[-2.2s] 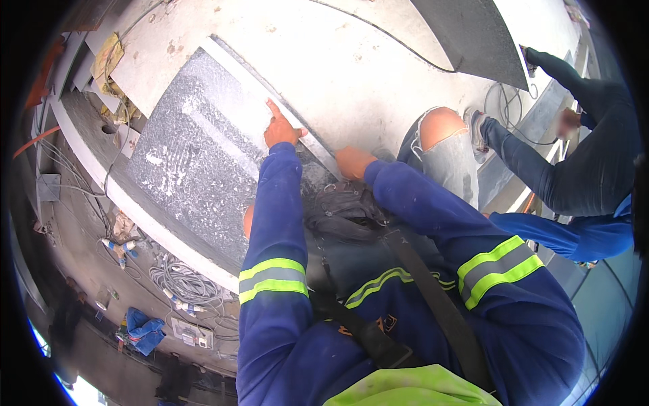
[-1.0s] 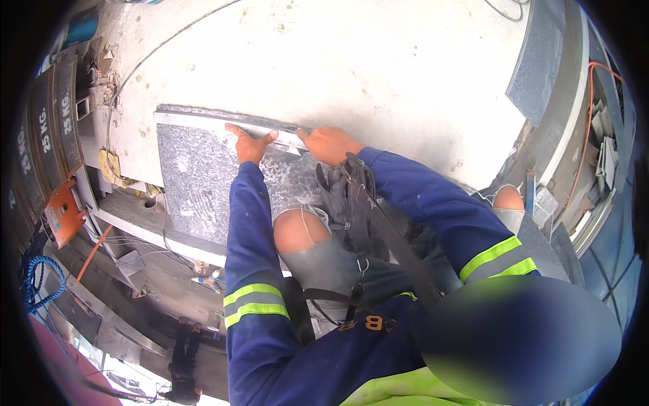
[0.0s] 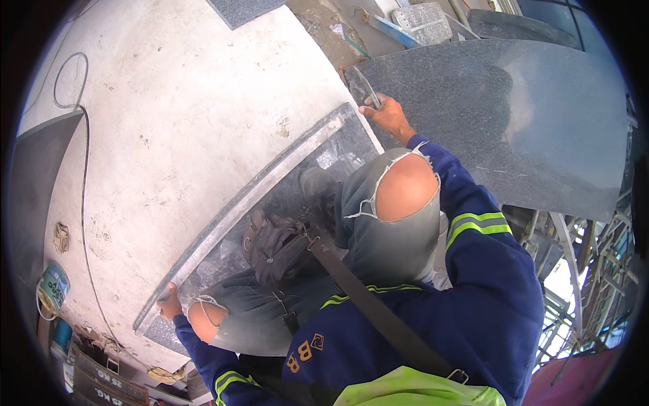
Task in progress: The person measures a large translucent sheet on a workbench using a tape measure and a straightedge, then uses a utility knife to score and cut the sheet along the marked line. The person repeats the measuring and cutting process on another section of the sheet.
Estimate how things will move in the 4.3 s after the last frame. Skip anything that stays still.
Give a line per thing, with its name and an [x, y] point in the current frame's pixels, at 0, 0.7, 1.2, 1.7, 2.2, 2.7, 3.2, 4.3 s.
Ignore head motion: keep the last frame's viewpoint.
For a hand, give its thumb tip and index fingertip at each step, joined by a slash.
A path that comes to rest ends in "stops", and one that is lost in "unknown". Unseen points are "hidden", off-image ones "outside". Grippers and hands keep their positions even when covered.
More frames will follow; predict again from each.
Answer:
long aluminum square-tube straightedge: [240, 207] [232, 215] [254, 194] [263, 186] [253, 197] [215, 235] stops
pointed metal scoring blade: [369, 89] [329, 110] [348, 104] [361, 99] [362, 98] [367, 93] stops
left hand: [173, 283]/[156, 305] [195, 269]/[169, 287] [179, 288]/[166, 277] [186, 280]/[173, 270] [190, 282]/[175, 272] [179, 287]/[166, 274] stops
right hand: [362, 107]/[368, 103] [334, 130]/[334, 114] [343, 121]/[346, 120] [355, 113]/[356, 114] [354, 112]/[355, 112] [361, 106]/[364, 102] [365, 103]/[366, 100] [367, 102]/[368, 99]

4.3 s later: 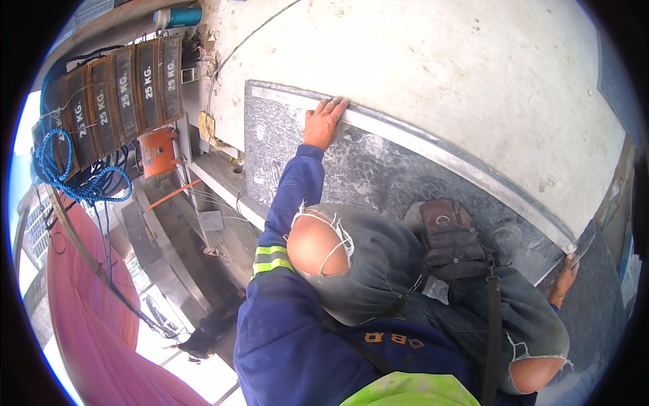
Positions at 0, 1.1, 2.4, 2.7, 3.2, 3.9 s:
long aluminum square-tube straightedge: [414, 144] [388, 131] [373, 125] [373, 123] [293, 101] [347, 118]
pointed metal scoring blade: [580, 254] [606, 275] [373, 119] [365, 103] hidden hidden
left hand: [336, 120]/[346, 100] [338, 118]/[295, 106] [344, 119]/[299, 108] [342, 116]/[300, 106] [343, 121]/[309, 108] [348, 121]/[310, 110]
right hand: [571, 255]/[572, 252] [601, 273]/[605, 270] [381, 129]/[384, 122] [382, 120]/[377, 103] [312, 105]/[296, 90] [298, 96]/[288, 89]

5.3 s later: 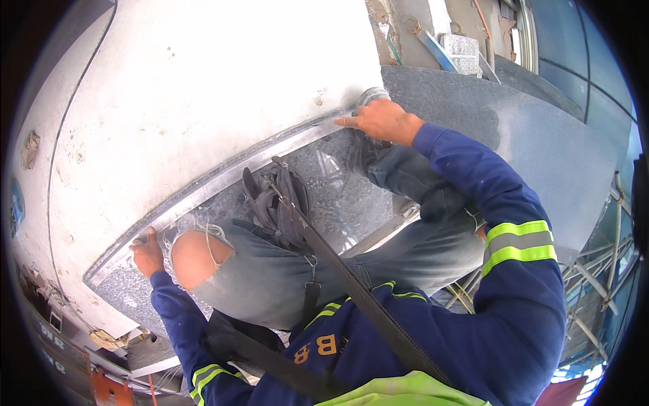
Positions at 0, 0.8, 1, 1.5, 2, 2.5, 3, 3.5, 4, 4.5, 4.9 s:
long aluminum square-tube straightedge: [225, 180] [237, 175] [234, 175] [230, 179] [223, 179] [205, 190] [221, 185] [236, 178] [232, 174] [207, 186] [187, 196]
pointed metal scoring blade: hidden hidden hidden [390, 100] hidden hidden hidden [405, 91] [299, 126] [130, 227] [67, 293]
left hand: [153, 228]/[132, 244] [177, 222]/[135, 241] [177, 222]/[135, 243] [179, 217]/[137, 241] [179, 215]/[137, 237] [179, 217]/[138, 240] [173, 227]/[134, 246] [169, 227]/[133, 246] [175, 219]/[136, 240] [181, 211]/[140, 232] [180, 209]/[137, 233]
right hand: [367, 121]/[336, 116] [405, 101]/[409, 103] [406, 104]/[410, 104] [407, 105]/[408, 105] [300, 137]/[297, 143] [247, 159]/[220, 159] [345, 120]/[307, 127] [427, 88]/[414, 87] [386, 94]/[389, 94] [273, 127]/[276, 123] [83, 274]/[80, 265]

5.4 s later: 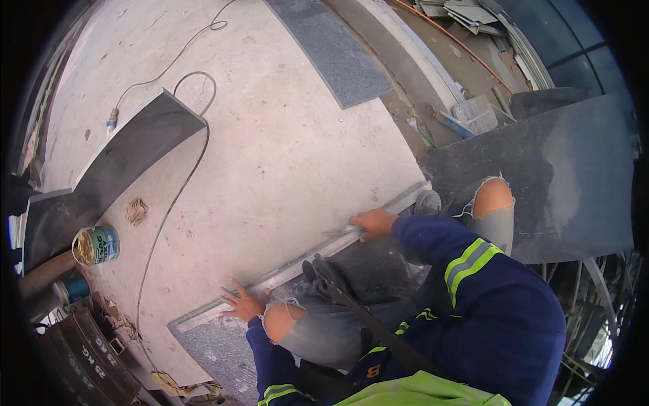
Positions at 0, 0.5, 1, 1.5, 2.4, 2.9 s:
long aluminum square-tube straightedge: [294, 269] [345, 219] [526, 121] [629, 167] [606, 179] [615, 226]
pointed metal scoring blade: [343, 230] [437, 181] [593, 80] hidden [608, 190] [616, 239]
left hand: [268, 293]/[232, 281] [257, 281]/[248, 265] [401, 203]/[398, 171] [540, 174]/[542, 147] [423, 13]/[398, 13] [469, 42]/[444, 36]
right hand: [361, 232]/[354, 221] [380, 201]/[373, 192] [606, 109]/[611, 99] unknown

